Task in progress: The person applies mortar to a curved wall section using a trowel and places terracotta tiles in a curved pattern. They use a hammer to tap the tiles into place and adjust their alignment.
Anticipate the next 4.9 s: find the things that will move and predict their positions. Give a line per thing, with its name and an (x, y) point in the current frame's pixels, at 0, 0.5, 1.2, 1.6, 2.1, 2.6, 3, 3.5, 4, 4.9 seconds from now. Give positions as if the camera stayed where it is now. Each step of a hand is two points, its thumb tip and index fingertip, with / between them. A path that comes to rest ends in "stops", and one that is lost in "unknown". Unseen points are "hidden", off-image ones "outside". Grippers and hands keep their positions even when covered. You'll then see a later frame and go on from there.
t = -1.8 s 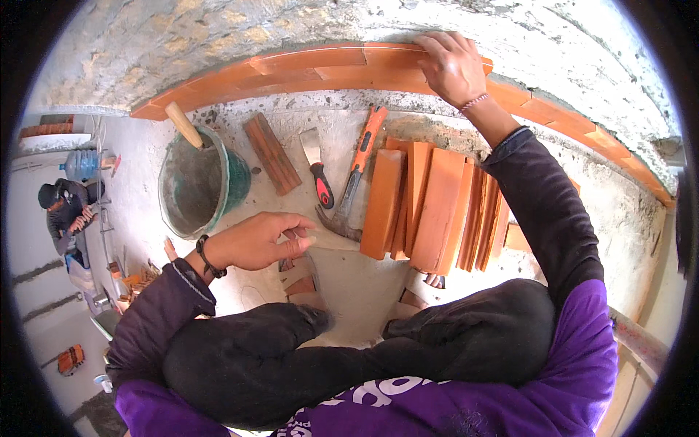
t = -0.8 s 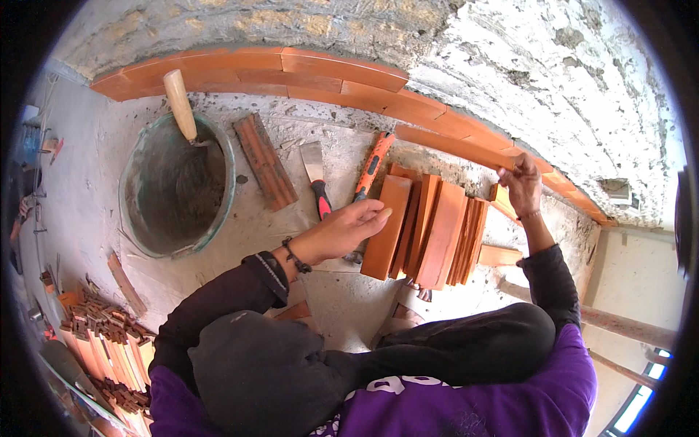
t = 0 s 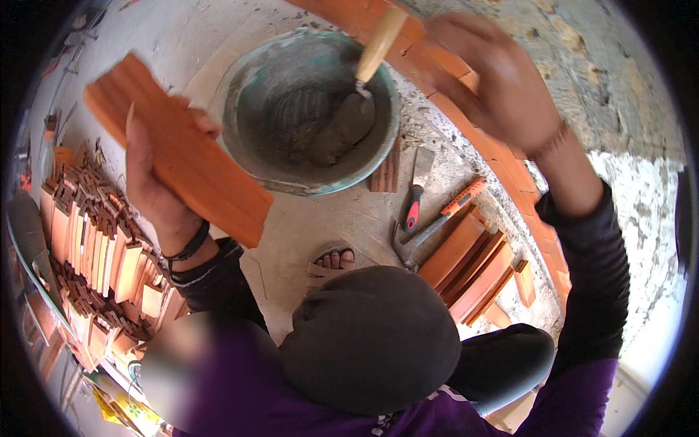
long terracotta tile: (180, 151) (218, 140) (256, 148) (240, 164) (193, 184) (228, 153) (220, 160) (225, 162) (250, 180) (253, 179)
wooden-handled trowel: (362, 85) (377, 99) (389, 151) (384, 188) (366, 153) (283, 157) (308, 174) (359, 245) (359, 73) (360, 217)
left hand: (132, 128)/(182, 90) (184, 120)/(212, 101) (227, 147)/(256, 98) (200, 158)/(240, 115) (155, 195)/(180, 147) (167, 185)/(206, 115) (161, 173)/(212, 114) (164, 161)/(226, 109) (184, 146)/(255, 120) (191, 138)/(238, 113)
right hand: (427, 75)/(427, 41) (402, 86)/(395, 71) (424, 180)/(414, 165) (411, 211)/(408, 210) (425, 241)/(402, 219) (325, 276)/(314, 230) (407, 257)/(408, 242) (433, 271)/(446, 291) (454, 101)/(482, 90) (413, 225)/(435, 231)

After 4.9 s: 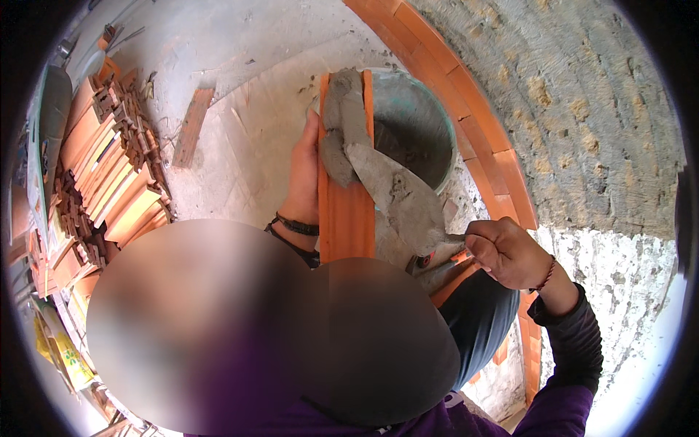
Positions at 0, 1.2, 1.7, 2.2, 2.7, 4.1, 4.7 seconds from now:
long terracotta tile: (345, 169) (321, 158) (307, 132) (328, 128) (327, 127) (354, 143) (366, 152)
wooden-handled trowel: (428, 227) (429, 183) (470, 168) (468, 199) (453, 225) (470, 189) (462, 211)
left hand: (309, 109)/(352, 111) (271, 124)/(323, 113) (241, 119)/(271, 87) (263, 111)/(296, 80) (271, 108)/(315, 84) (308, 93)/(359, 87) (332, 92)/(380, 96)
right hand: (469, 241)/(477, 252) (445, 187)/(455, 180) (501, 226)/(497, 216) (473, 276)/(478, 250) (492, 256)/(505, 256) (516, 215)/(529, 218) (508, 233)/(519, 234)

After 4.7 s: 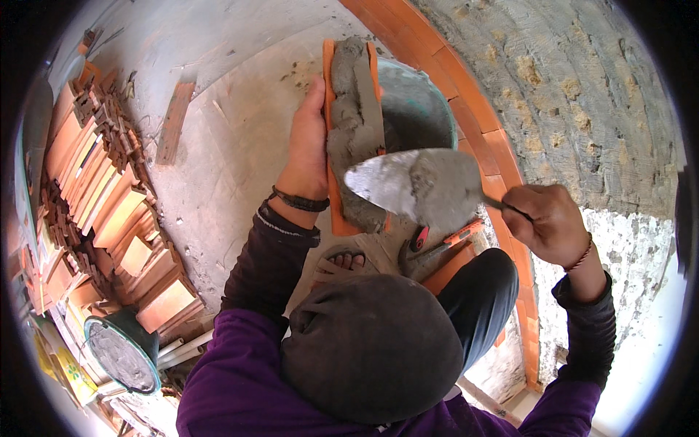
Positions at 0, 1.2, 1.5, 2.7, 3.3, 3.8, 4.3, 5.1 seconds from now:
long terracotta tile: (354, 134) (347, 138) (353, 144) (360, 132) (368, 146) (342, 109) (321, 101) (303, 102)
wooden-handled trowel: (457, 192) (465, 125) (488, 99) (477, 91) (423, 152) (504, 138) (466, 179) (458, 217)
left hand: (316, 75)/(366, 77) (322, 80)/(361, 86) (337, 85)/(376, 97) (341, 77)/(381, 84) (344, 80)/(376, 84) (288, 61)/(337, 51) (267, 69)/(309, 58) (243, 79)/(296, 52)
right hand: (505, 213)/(516, 214) (487, 165)/(493, 167) (503, 140)/(515, 139) (474, 172)/(477, 146) (424, 193)/(433, 172) (508, 207)/(513, 199) (525, 215)/(528, 202) (514, 240)/(508, 234)

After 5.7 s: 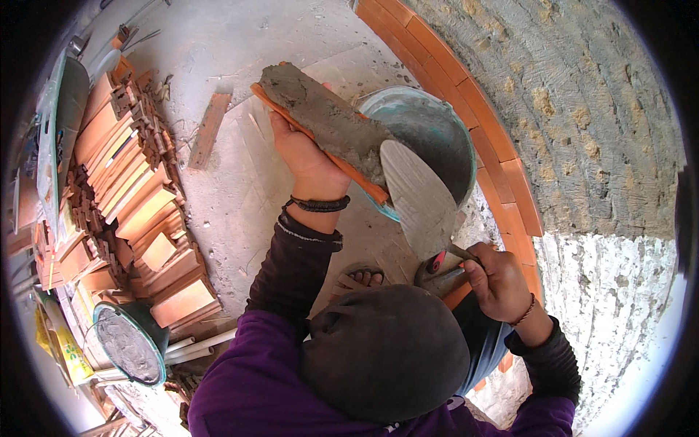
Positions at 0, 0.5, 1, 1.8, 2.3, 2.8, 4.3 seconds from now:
long terracotta tile: (328, 129) (340, 139) (363, 159) (324, 164) (329, 156) (472, 160) (530, 272)
wooden-handled trowel: (435, 227) (501, 192) (479, 136) (506, 145) (439, 151) (454, 137) (454, 137)
left hand: (278, 107)/(295, 79) (299, 94)/(338, 80) (330, 101)/(376, 100) (287, 134)/(328, 124) (277, 121)/(310, 97) (436, 86)/(471, 94) (526, 246)/(525, 252)
right hand: (466, 266)/(465, 265) (527, 236)/(531, 225) (528, 155)/(536, 162) (536, 149)/(549, 157) (447, 143)/(450, 139) (485, 265)/(482, 256) (531, 302)/(531, 293)

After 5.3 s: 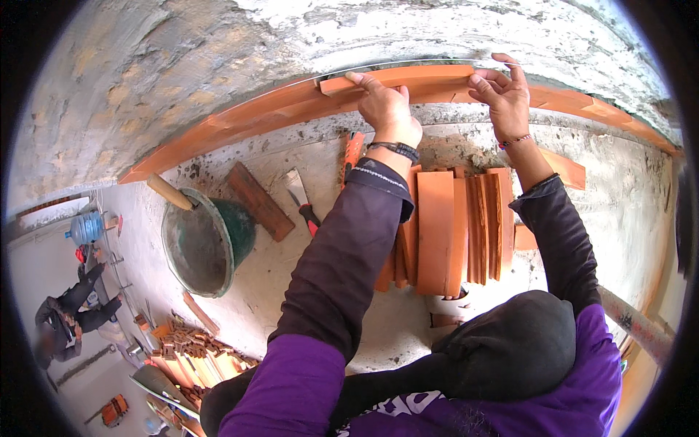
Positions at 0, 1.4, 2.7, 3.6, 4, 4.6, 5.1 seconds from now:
long terracotta tile: (398, 79) (396, 76) (390, 75) (390, 75) (394, 71) (411, 61) (404, 63)
orange-handled claw hammer: (349, 169) (349, 169) (341, 206) (422, 240) (471, 220) (437, 189) (432, 185)
left hand: (346, 74)/(375, 82) (349, 64)/(387, 84) (308, 199)/(309, 199) (445, 126)/(457, 143) (343, 79)/(358, 97) (346, 60)/(368, 65) (346, 60)/(366, 66)
right hand: (473, 78)/(489, 58) (448, 103)/(451, 105) (352, 234)/(343, 233) (464, 295)/(467, 282) (462, 299)/(480, 284) (454, 267)/(466, 256) (463, 274)/(471, 259)

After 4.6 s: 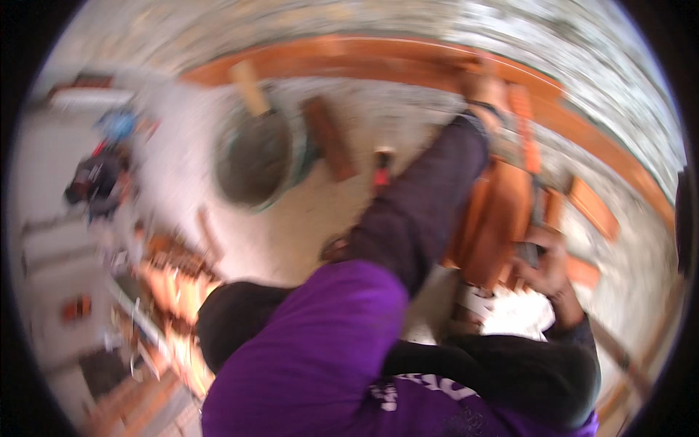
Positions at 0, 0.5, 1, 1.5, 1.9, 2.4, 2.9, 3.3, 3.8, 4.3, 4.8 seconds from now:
orange-handled claw hammer: (533, 169) (527, 169) (521, 169) (523, 168) (528, 168) (521, 161) (519, 165) (492, 161) (451, 139) (438, 148) (437, 142)
left hand: (468, 48)/(477, 62) (469, 48)/(476, 62) (458, 48)/(469, 69) (451, 47)/(459, 63) (448, 45)/(453, 61) (426, 55)/(442, 64) (413, 62)/(440, 58) (352, 52)/(380, 59) (342, 37)/(387, 49) stops
right hand: (509, 255)/(520, 249) (512, 265)/(523, 254) (507, 257)/(529, 251) (511, 255)/(531, 250) (515, 260)/(535, 253) (513, 258)/(535, 250) (514, 263)/(537, 253) (496, 257)/(518, 246) (443, 236)/(468, 224) (417, 242)/(440, 232) (407, 233)/(430, 225)

